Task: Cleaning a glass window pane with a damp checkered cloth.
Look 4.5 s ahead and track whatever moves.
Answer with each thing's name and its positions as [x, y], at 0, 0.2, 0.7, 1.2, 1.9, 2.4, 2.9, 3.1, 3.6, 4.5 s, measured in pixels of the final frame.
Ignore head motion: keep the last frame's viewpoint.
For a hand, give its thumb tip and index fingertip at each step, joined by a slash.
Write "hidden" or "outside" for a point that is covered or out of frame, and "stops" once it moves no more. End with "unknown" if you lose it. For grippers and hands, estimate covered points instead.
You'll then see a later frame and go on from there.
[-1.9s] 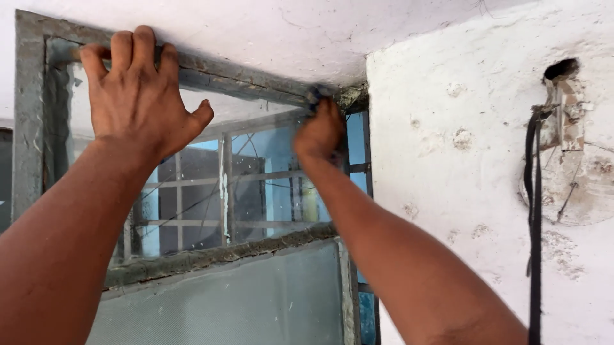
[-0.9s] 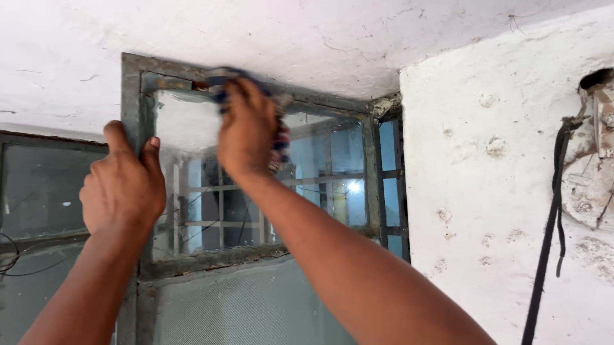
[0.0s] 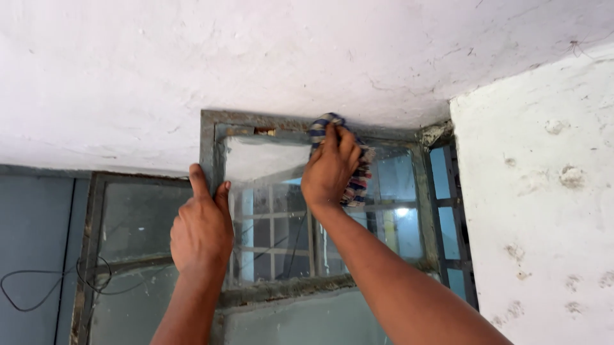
blue checkered cloth: [342, 155] [311, 150] [315, 138] [368, 144] [406, 140] [271, 125] [236, 129] [235, 151] [250, 145] [245, 300]
left hand: [226, 183]/[190, 167] [225, 183]/[190, 168] [228, 186]/[194, 170] [227, 192]/[191, 175] [219, 190]/[179, 167] [217, 179]/[181, 153] [215, 186]/[190, 162] [216, 196]/[200, 183] [214, 171]/[217, 188] [220, 217]/[223, 214]
right hand: [323, 145]/[332, 125] [288, 140]/[293, 118] [309, 154]/[288, 121] [370, 165]/[368, 130] [405, 154]/[416, 129] [261, 133]/[252, 106] [208, 138]/[195, 120] [208, 163]/[192, 154] [231, 148]/[214, 132] [231, 323]/[205, 311]

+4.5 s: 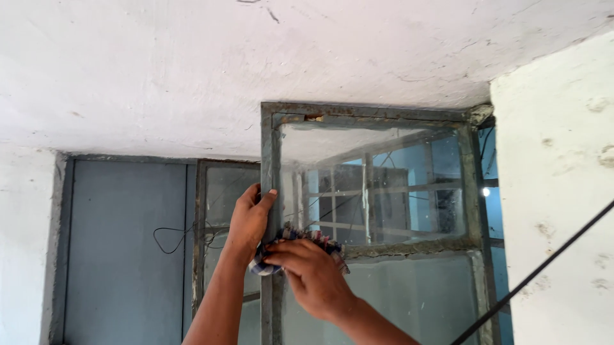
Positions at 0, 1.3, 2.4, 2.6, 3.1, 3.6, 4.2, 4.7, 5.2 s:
blue checkered cloth: [297, 251] [382, 205] [391, 182] [328, 174] [340, 226] [367, 229] [410, 216] [431, 210] [435, 201]
left hand: [274, 191]/[277, 188] [351, 212]/[350, 201] [275, 190]/[243, 186] [273, 188]/[245, 186] [274, 192]/[245, 190] [276, 198]/[243, 192] [277, 196]/[248, 190] [273, 204]/[248, 200] [275, 203]/[237, 183]
right hand: [288, 267]/[268, 257] [366, 221]/[385, 201] [362, 184]/[382, 160] [305, 187]/[312, 153] [337, 247]/[323, 218] [346, 249]/[351, 216] [391, 235]/[406, 203] [406, 212]/[439, 193] [416, 205]/[440, 179]

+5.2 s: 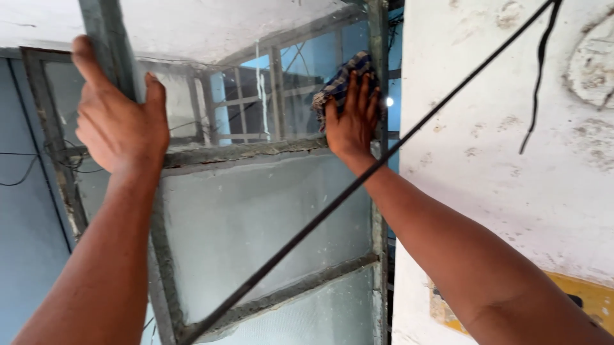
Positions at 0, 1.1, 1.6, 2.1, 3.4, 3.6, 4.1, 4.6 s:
blue checkered cloth: [347, 94] [148, 3] [329, 17] [356, 64] [207, 201] [199, 207] [180, 277] [174, 202]
left hand: [147, 81]/[69, 36] [131, 54]/[76, 27] [144, 78]/[84, 29] [140, 80]/[83, 32] [147, 184]/[131, 180] [134, 188]/[124, 179] [118, 182]/[122, 182] [120, 172]/[148, 176]
right hand: [328, 98]/[354, 70] [131, 49]/outside [305, 37]/[329, 6] [339, 82]/[361, 53] [170, 249]/[170, 200] [173, 253]/[167, 211] [158, 323]/[141, 289] [139, 243]/[148, 194]

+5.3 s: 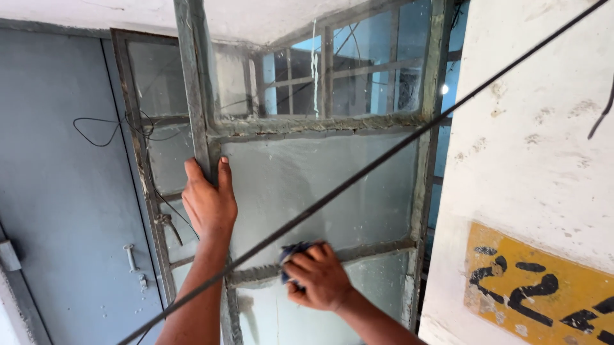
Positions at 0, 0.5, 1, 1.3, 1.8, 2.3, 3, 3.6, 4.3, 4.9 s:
blue checkered cloth: [299, 259] [291, 253] [368, 240] [346, 239] [370, 245] [396, 255] [397, 229] [407, 216] [419, 187] [373, 232]
left hand: [225, 158]/[204, 170] [264, 246]/[214, 234] [264, 254]/[213, 238] [316, 266]/[320, 241] [330, 275]/[335, 243] [338, 273]/[342, 242] [347, 263]/[347, 238] [351, 265]/[348, 241] [355, 261]/[352, 237] [285, 260]/[291, 235]
right hand: [288, 286]/[286, 268] [280, 274]/[283, 255] [352, 252]/[358, 236] [341, 257]/[341, 236] [366, 258]/[361, 235] [391, 260]/[392, 233] [403, 214]/[414, 202] [392, 226]/[410, 201] [406, 202]/[420, 176] [367, 244]/[371, 230]

